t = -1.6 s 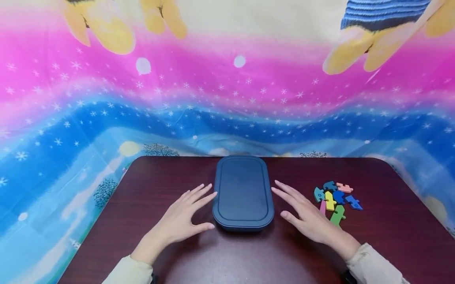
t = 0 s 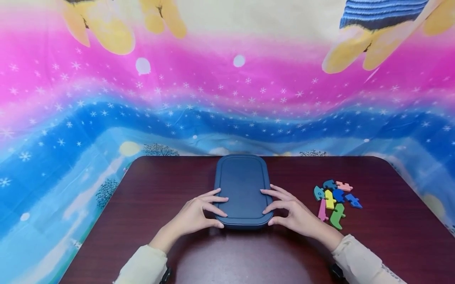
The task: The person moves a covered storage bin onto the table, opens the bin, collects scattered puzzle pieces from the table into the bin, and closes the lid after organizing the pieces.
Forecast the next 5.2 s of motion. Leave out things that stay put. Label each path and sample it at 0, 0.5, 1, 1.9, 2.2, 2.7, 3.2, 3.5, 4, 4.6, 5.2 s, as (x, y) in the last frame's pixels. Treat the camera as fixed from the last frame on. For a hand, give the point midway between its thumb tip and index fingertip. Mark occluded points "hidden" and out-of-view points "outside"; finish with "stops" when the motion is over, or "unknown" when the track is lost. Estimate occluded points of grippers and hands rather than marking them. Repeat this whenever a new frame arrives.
dark blue bin lid: (242, 190) (242, 190) (243, 190) (243, 190) (243, 190) (244, 189) (243, 189) (244, 189) (245, 188) (240, 185) (211, 185)
left hand: (229, 223) (230, 221) (232, 224) (234, 225) (234, 224) (225, 196) (222, 175) (222, 176) (222, 176) (216, 170) (186, 169)
right hand: (268, 220) (268, 221) (265, 222) (267, 221) (267, 220) (267, 220) (267, 219) (269, 211) (275, 201) (270, 201) (240, 200)

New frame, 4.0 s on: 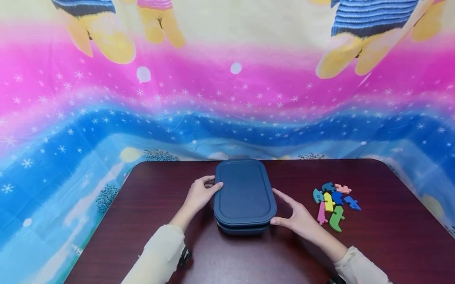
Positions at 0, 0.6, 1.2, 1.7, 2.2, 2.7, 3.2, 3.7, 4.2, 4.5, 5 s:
dark blue bin lid: (244, 191) (239, 188) (210, 188) (181, 191) (159, 200) (147, 200) (150, 202) (151, 206) (152, 209) stops
left hand: (221, 179) (215, 173) (185, 173) (158, 177) (138, 187) (129, 190) (134, 193) (133, 197) (133, 200) (130, 197) (145, 192)
right hand: (273, 204) (269, 204) (239, 203) (209, 207) (183, 215) (169, 214) (169, 214) (170, 218) (171, 222) stops

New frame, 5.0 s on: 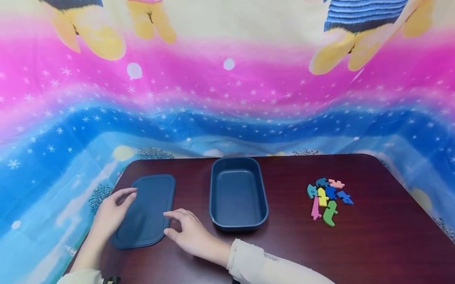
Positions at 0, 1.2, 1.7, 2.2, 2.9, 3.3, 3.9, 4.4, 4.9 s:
left hand: (138, 191) (211, 199) (215, 189) (215, 197) (216, 198) stops
right hand: (165, 223) (261, 211) (299, 198) (319, 196) (340, 205) (339, 206) (333, 209) (332, 213) (333, 216)

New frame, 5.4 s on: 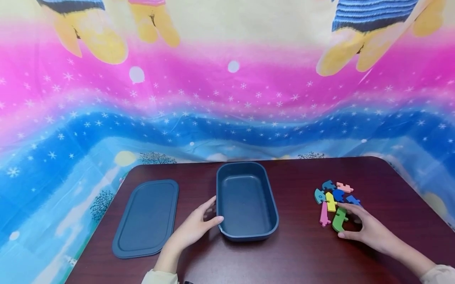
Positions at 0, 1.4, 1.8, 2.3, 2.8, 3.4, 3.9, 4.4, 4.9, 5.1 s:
green puzzle piece: (339, 220) (311, 217) (296, 214) (276, 212) (261, 212) (250, 211) (244, 211) (237, 215) (233, 216) (233, 217)
right hand: (339, 220) (312, 215) (298, 213) (278, 212) (262, 211) (252, 211) (245, 211) (238, 215) (234, 216) (233, 217)

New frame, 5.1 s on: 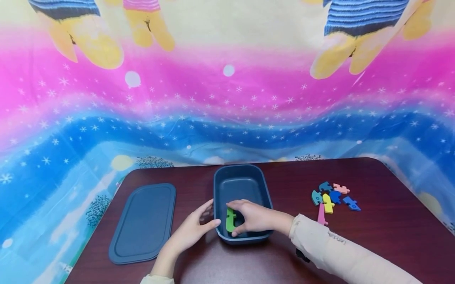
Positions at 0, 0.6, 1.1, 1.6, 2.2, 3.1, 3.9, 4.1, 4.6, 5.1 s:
right hand: (231, 220) (231, 219) (235, 212) (251, 206) (287, 193) (319, 198) (328, 215) (328, 216) (331, 210) (333, 205)

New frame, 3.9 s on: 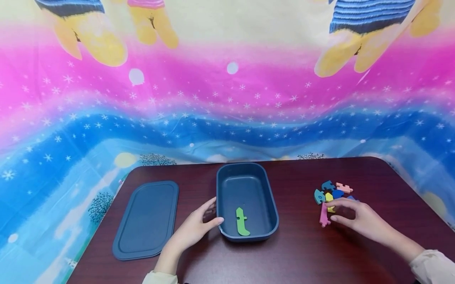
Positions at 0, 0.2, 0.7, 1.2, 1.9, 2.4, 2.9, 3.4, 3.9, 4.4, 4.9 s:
yellow puzzle piece: (331, 202) (331, 202) (331, 202) (331, 202) (330, 202) (330, 202) (331, 201) (327, 202) (319, 202) (303, 202) (282, 201)
right hand: (331, 214) (331, 215) (334, 209) (336, 204) (331, 203) (330, 203) (331, 202) (328, 202) (319, 203) (304, 201) (283, 201)

